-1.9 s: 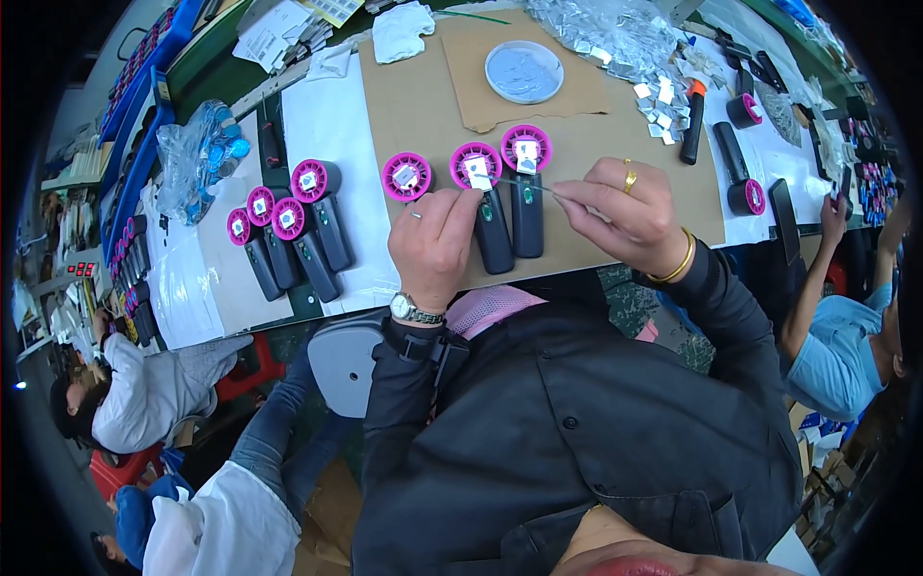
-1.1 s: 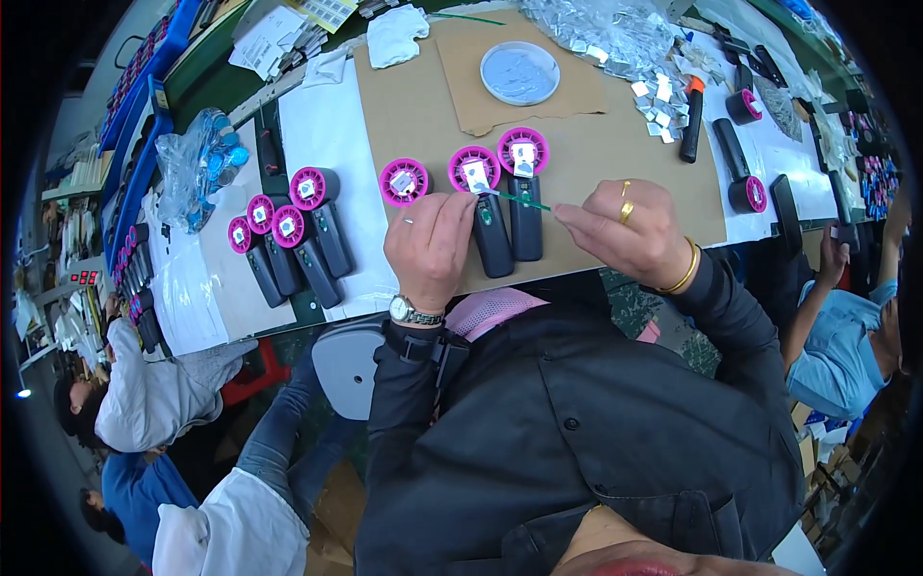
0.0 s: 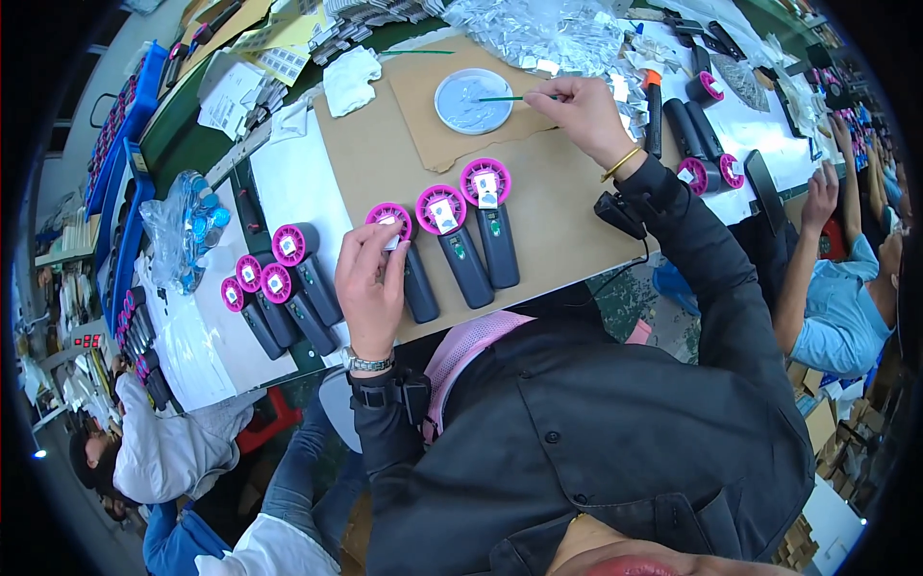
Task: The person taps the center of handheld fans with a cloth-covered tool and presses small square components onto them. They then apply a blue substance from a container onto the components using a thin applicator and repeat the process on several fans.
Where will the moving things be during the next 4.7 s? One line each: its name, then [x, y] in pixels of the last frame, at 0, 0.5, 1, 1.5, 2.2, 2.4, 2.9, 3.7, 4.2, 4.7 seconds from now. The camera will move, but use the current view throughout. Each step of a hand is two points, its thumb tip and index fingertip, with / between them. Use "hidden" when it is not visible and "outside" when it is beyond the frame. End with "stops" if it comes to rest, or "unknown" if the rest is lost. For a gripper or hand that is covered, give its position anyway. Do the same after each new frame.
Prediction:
thin green applicator stick: [502, 98] [502, 94] [517, 79] [438, 170] [422, 228] [424, 227] [431, 233] [504, 130] stops
left hand: [402, 246]/[395, 228] [401, 245]/[401, 222] [399, 247]/[400, 227] [403, 249]/[398, 235] [405, 251]/[399, 239] [403, 250]/[397, 240] [398, 243]/[389, 236] [403, 262]/[392, 254] [436, 250]/[422, 238] [477, 230]/[449, 188]
right hand: [529, 99]/[534, 96] [541, 91]/[536, 100] [562, 82]/[557, 91] [500, 168]/[487, 149] [479, 245]/[444, 238] [480, 240]/[450, 230] [487, 241]/[460, 236] [545, 109]/[541, 98] [595, 107]/[605, 103] [595, 112]/[595, 97]

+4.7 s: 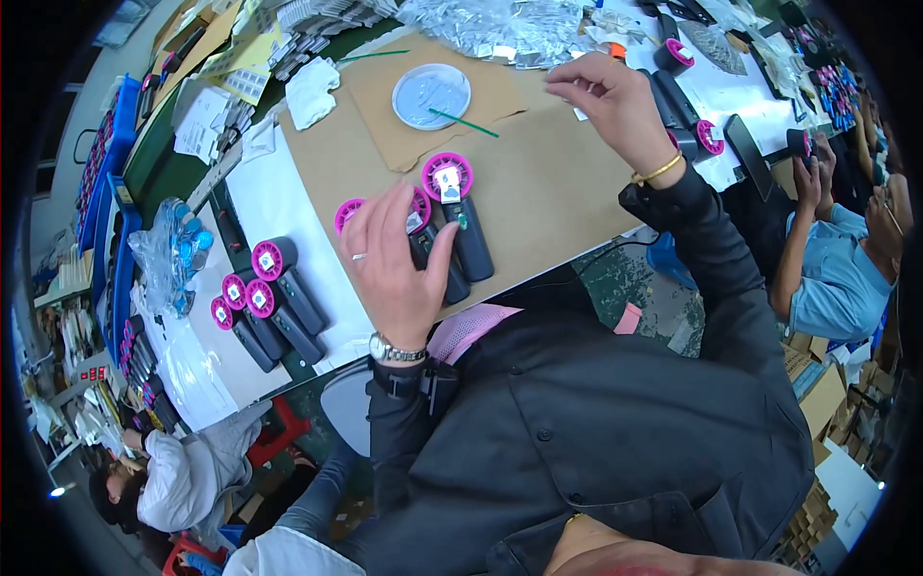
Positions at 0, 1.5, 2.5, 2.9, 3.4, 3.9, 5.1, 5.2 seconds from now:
small square metal plate: [549, 89] [445, 177] stops
small square metal plate: hidden hidden [553, 71] [439, 132] [371, 200] [385, 191] [404, 211] [404, 211]
left hand: [444, 226]/[408, 188] [456, 205]/[415, 147] [408, 222]/[363, 191] [427, 232]/[378, 190] [412, 232]/[376, 207] [424, 233]/[386, 194] [425, 230]/[378, 188] [425, 230]/[379, 189]
right hand: [553, 92]/[552, 77] [447, 169]/[454, 148] [553, 71]/[560, 63] [461, 115]/[455, 105] [384, 177]/[396, 178] [400, 180]/[404, 173] [415, 194]/[409, 172] [413, 193]/[406, 170]

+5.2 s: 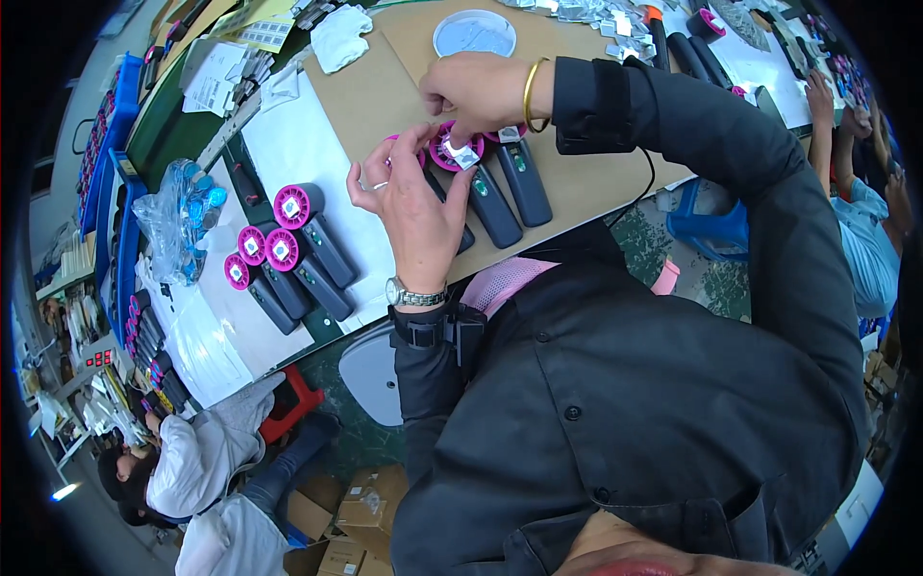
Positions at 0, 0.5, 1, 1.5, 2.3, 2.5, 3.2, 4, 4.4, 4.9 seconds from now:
small square metal plate: hidden hidden [593, 27] [483, 72] [398, 160] stops
left hand: [469, 172]/[424, 124] [461, 176]/[414, 130] [409, 181]/[364, 156] [425, 188]/[365, 151] [421, 180]/[357, 144] [421, 179]/[360, 145] [422, 185]/[367, 149] [501, 145]/[480, 77] stops
right hand: [455, 135]/[447, 111] [517, 32]/[516, 21] [604, 31]/[603, 23] [493, 70]/[489, 60] [401, 149]/[404, 139] [405, 146]/[403, 132] [404, 122]/[393, 95] [521, 126]/[512, 111] [513, 122]/[501, 106] [516, 148]/[502, 128]

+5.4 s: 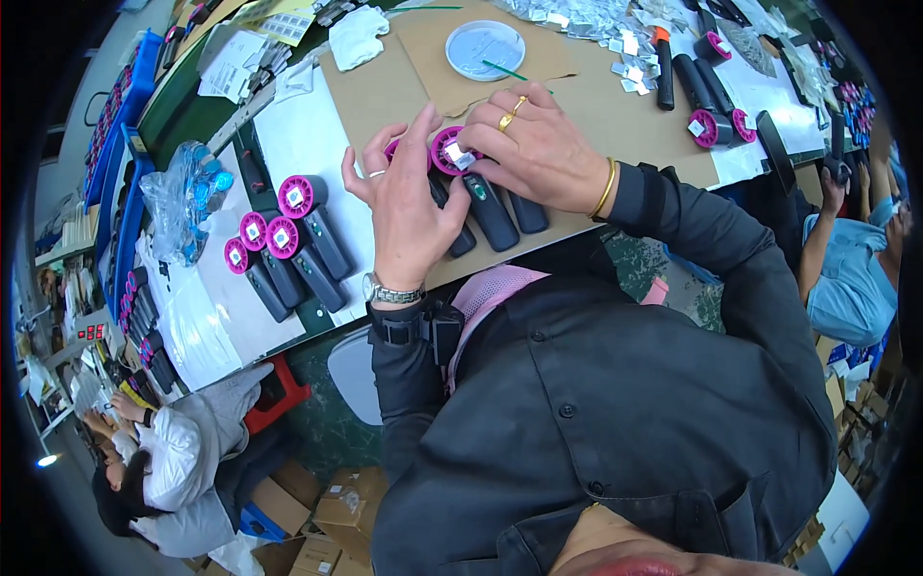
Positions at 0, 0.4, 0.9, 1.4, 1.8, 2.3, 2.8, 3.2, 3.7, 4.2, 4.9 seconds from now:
thin green applicator stick: [506, 71] [506, 71] [506, 71] [506, 71] [506, 71] [506, 71] [506, 71] [513, 77] [520, 57] [529, 51] [536, 33]
left hand: [458, 178]/[433, 105] [459, 173]/[426, 107] [460, 176]/[423, 109] [420, 194]/[373, 135] [418, 186]/[365, 134] [416, 186]/[362, 136] [426, 189]/[375, 140] [498, 168]/[474, 111] [512, 155]/[499, 106] [511, 156]/[498, 107] [505, 158]/[480, 99]
right hand: [479, 165]/[463, 144] [473, 153]/[465, 142] [475, 176]/[462, 161] [429, 169]/[418, 154] [423, 156]/[410, 145] [426, 177]/[412, 160] [494, 96]/[494, 72] [534, 86]/[552, 74] [549, 60]/[554, 57] [555, 60]/[559, 55] [575, 41]/[567, 42]

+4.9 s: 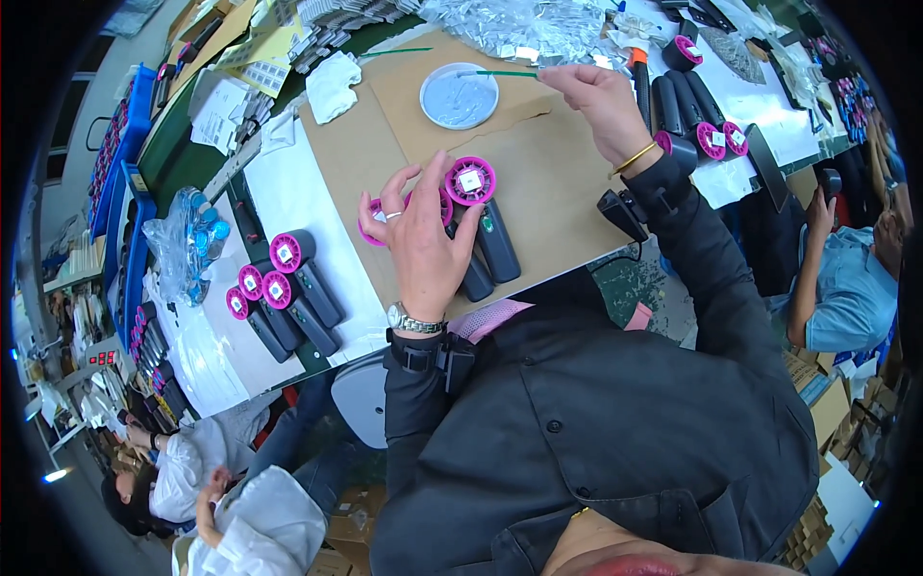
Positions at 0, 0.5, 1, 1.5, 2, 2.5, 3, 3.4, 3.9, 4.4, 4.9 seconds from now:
thin green applicator stick: [502, 73] [501, 60] [497, 66] [522, 86] [514, 165] [503, 194] [508, 198] [520, 176] [507, 190] [506, 196] [516, 189]
right hand: [542, 78]/[536, 78] [551, 65]/[536, 65] [547, 69]/[536, 68] [591, 90]/[569, 90] [568, 161]/[559, 158] [564, 214]/[545, 203] [570, 224]/[550, 211] [565, 192]/[560, 180] [562, 205]/[551, 196] [564, 220]/[548, 213] [566, 206]/[559, 192]

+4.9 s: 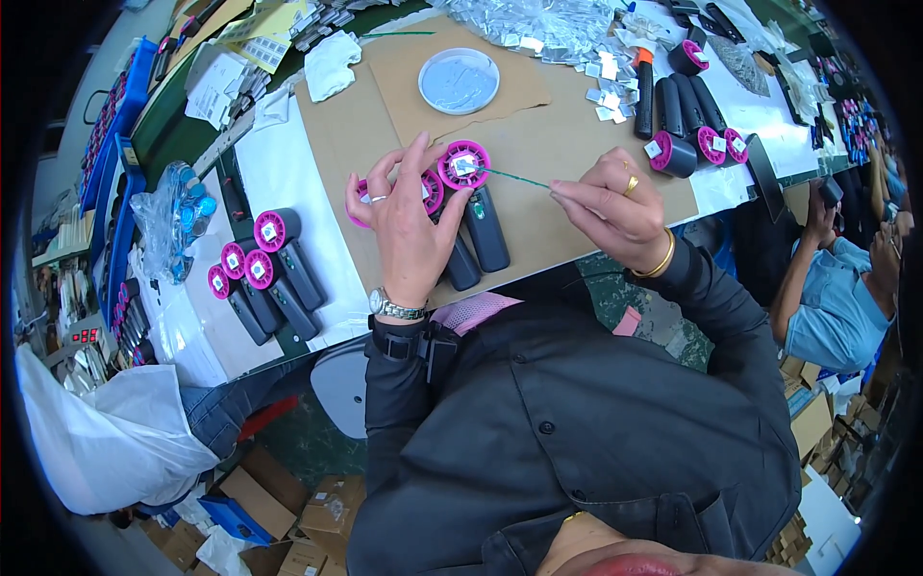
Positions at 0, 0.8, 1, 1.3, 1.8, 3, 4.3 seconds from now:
thin green applicator stick: [512, 176] [520, 119] [508, 89] [498, 89] [488, 66] [466, 149] [458, 200]
left hand: [465, 194]/[426, 137] [466, 195]/[427, 138] [451, 201]/[414, 152] [432, 215]/[394, 170] [433, 218]/[399, 168] [434, 212]/[394, 164] [434, 210]/[391, 164]
right hand: [563, 196]/[557, 181] [566, 134]/[558, 128] [548, 99]/[547, 95] [527, 89]/[528, 89] [529, 70]/[520, 71] [526, 139]/[508, 141] [532, 229]/[498, 213]

